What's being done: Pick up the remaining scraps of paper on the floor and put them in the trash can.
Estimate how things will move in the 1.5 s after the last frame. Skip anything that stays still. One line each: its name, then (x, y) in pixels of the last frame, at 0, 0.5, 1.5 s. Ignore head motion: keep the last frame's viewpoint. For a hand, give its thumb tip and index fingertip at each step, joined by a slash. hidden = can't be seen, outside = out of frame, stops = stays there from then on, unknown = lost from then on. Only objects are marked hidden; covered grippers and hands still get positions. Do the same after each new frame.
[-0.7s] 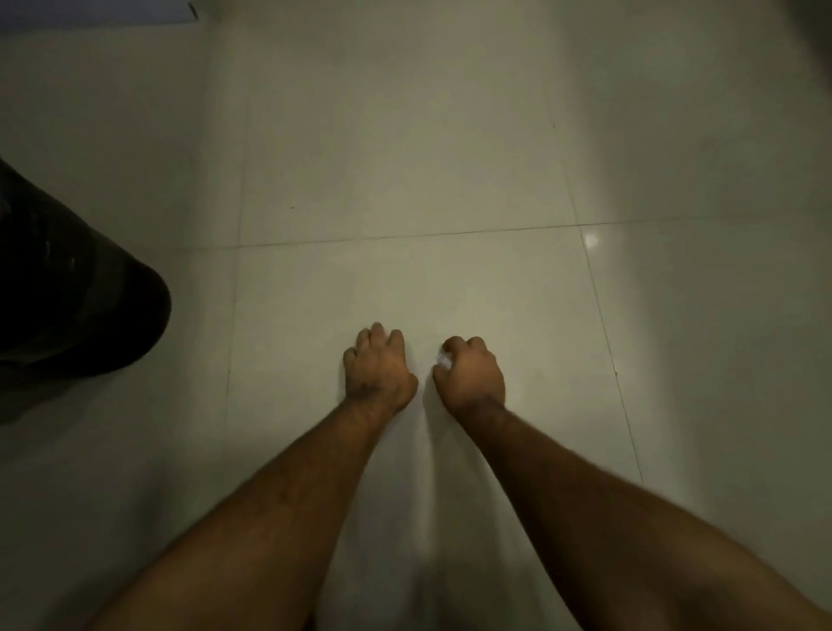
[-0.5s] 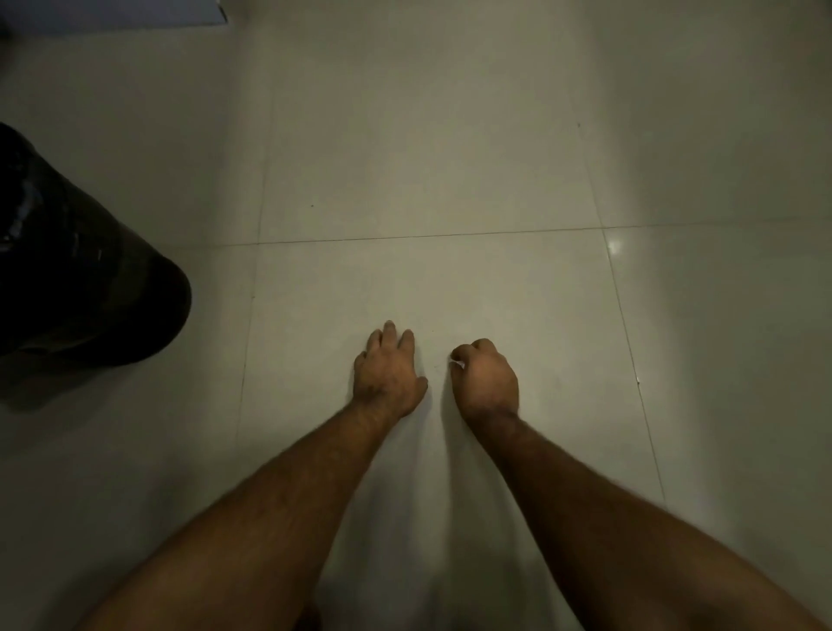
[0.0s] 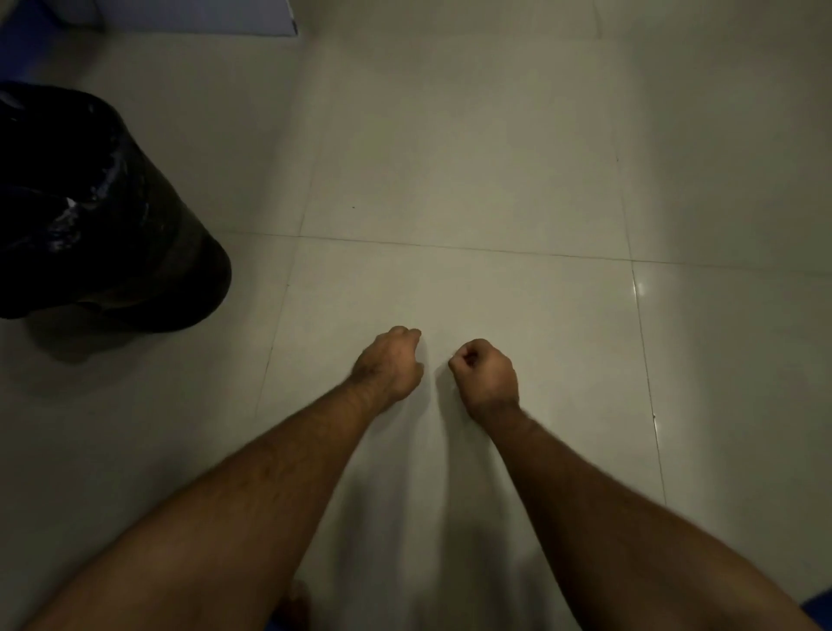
left hand: (419, 358)/(412, 330) (267, 251)/(279, 271) outside
right hand: (458, 358)/(460, 361) (314, 256)/(309, 255) outside

